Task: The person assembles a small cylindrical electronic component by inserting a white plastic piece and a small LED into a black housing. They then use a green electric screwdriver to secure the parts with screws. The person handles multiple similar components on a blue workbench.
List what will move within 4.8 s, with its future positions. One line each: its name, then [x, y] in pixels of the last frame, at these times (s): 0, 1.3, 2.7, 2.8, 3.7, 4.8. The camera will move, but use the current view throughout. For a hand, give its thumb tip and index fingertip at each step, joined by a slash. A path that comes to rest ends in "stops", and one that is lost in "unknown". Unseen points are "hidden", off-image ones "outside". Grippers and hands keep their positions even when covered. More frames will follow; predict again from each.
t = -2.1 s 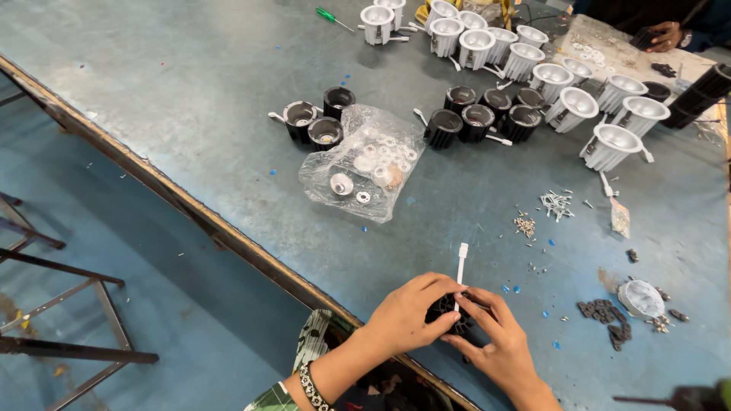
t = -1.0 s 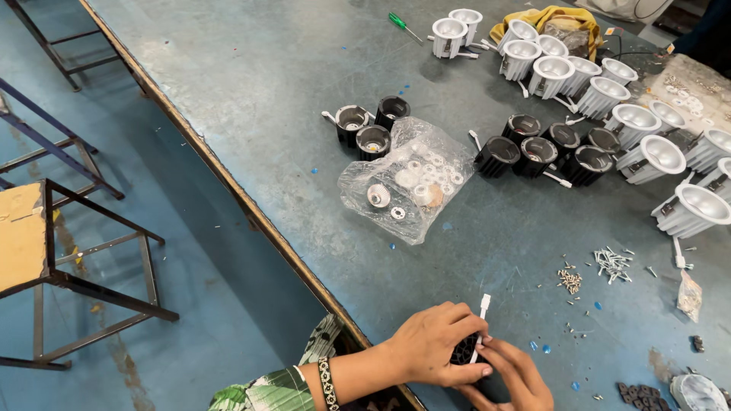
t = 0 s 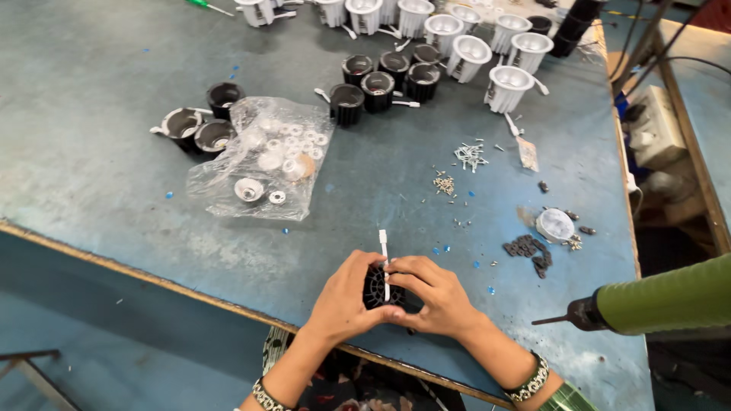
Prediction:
black finned housing with white cable: [383, 290] [384, 290] [381, 288] [381, 290] [379, 307] [374, 302]
small black cable clamp: hidden hidden [445, 263] [412, 279] [413, 273] [381, 288]
left hand: [404, 312]/[382, 259] [397, 323]/[381, 258] [398, 319]/[382, 259] [399, 321]/[383, 262] [378, 342]/[382, 302] [376, 297]/[373, 287]
right hand: [386, 314]/[391, 277] [389, 329]/[394, 269] [454, 272]/[447, 262] [428, 284]/[418, 275] [425, 275]/[419, 266] [391, 294]/[386, 284]

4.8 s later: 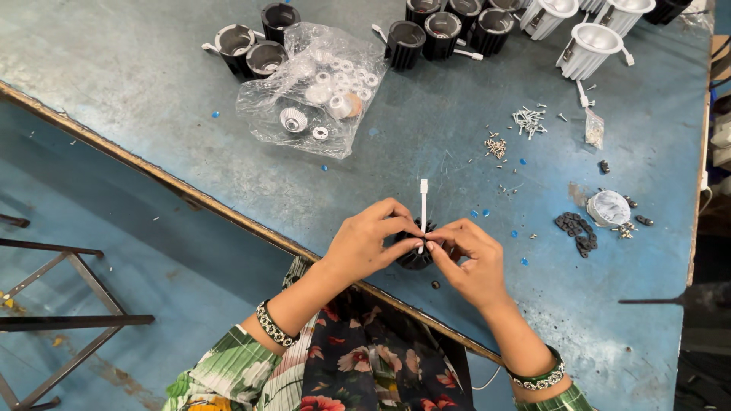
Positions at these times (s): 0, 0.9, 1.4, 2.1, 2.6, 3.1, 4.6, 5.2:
small silver screw: hidden hidden hidden hidden hidden [511, 237] [434, 240] [435, 244]
right hand: [432, 244]/[429, 233] [535, 293]/[538, 284] [507, 224]/[514, 223] [495, 161]/[494, 157] [498, 234]/[493, 225] [519, 244]/[518, 233] [441, 247]/[444, 238] [474, 251]/[476, 238]

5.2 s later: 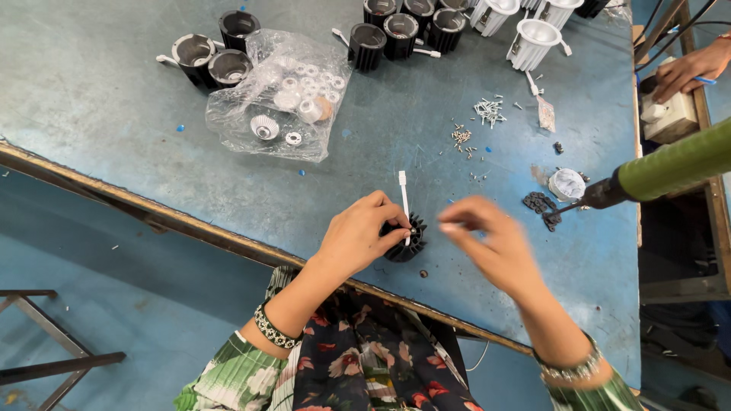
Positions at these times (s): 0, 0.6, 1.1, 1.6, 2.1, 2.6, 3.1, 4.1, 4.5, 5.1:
green electric screwdriver: [680, 162] [624, 162] [603, 162] [594, 155] [591, 153] [600, 159] [593, 154] [631, 146] [667, 214] [704, 264]
left hand: [407, 234]/[403, 226] [407, 233]/[400, 228] [407, 231]/[400, 227] [406, 231]/[400, 226] [408, 233]/[405, 224] [408, 231]/[407, 227] [408, 232]/[407, 225] [410, 230]/[404, 226] [408, 227]/[406, 223] [448, 210]/[453, 209]
right hand: [449, 232]/[449, 221] [658, 200]/[593, 132] [717, 207]/[606, 124] [696, 198]/[584, 127] [686, 191]/[578, 124] [707, 197]/[598, 129] [690, 190]/[580, 127] outside/[634, 113] outside/[677, 180] outside/[692, 251]

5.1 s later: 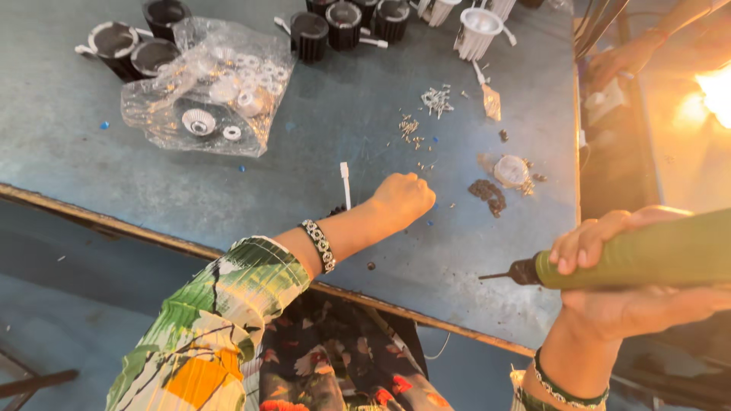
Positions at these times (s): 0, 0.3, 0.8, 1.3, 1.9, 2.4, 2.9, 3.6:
black finned housing with white cable: [342, 215] [342, 215] [342, 215] [342, 215] [342, 215] [350, 242] stops
green electric screwdriver: [645, 253] [668, 233] [663, 243] [652, 257] [630, 243] [561, 191] [542, 183] [517, 161]
small silver screw: hidden hidden [445, 229] [432, 237] [425, 241] [356, 234] [352, 235] [350, 239]
left hand: [408, 204]/[413, 204] [403, 211]/[412, 204] [429, 233]/[435, 227] [420, 234]/[429, 230] [422, 241]/[430, 233] [375, 271]/[357, 202] [377, 260]/[356, 223] [378, 263]/[352, 216]
right hand: outside/[631, 244] [712, 287]/[611, 239] outside/[612, 237] outside/[705, 240] outside/[667, 224] [673, 255]/[529, 187] [645, 247]/[518, 184] [610, 214]/[484, 167]

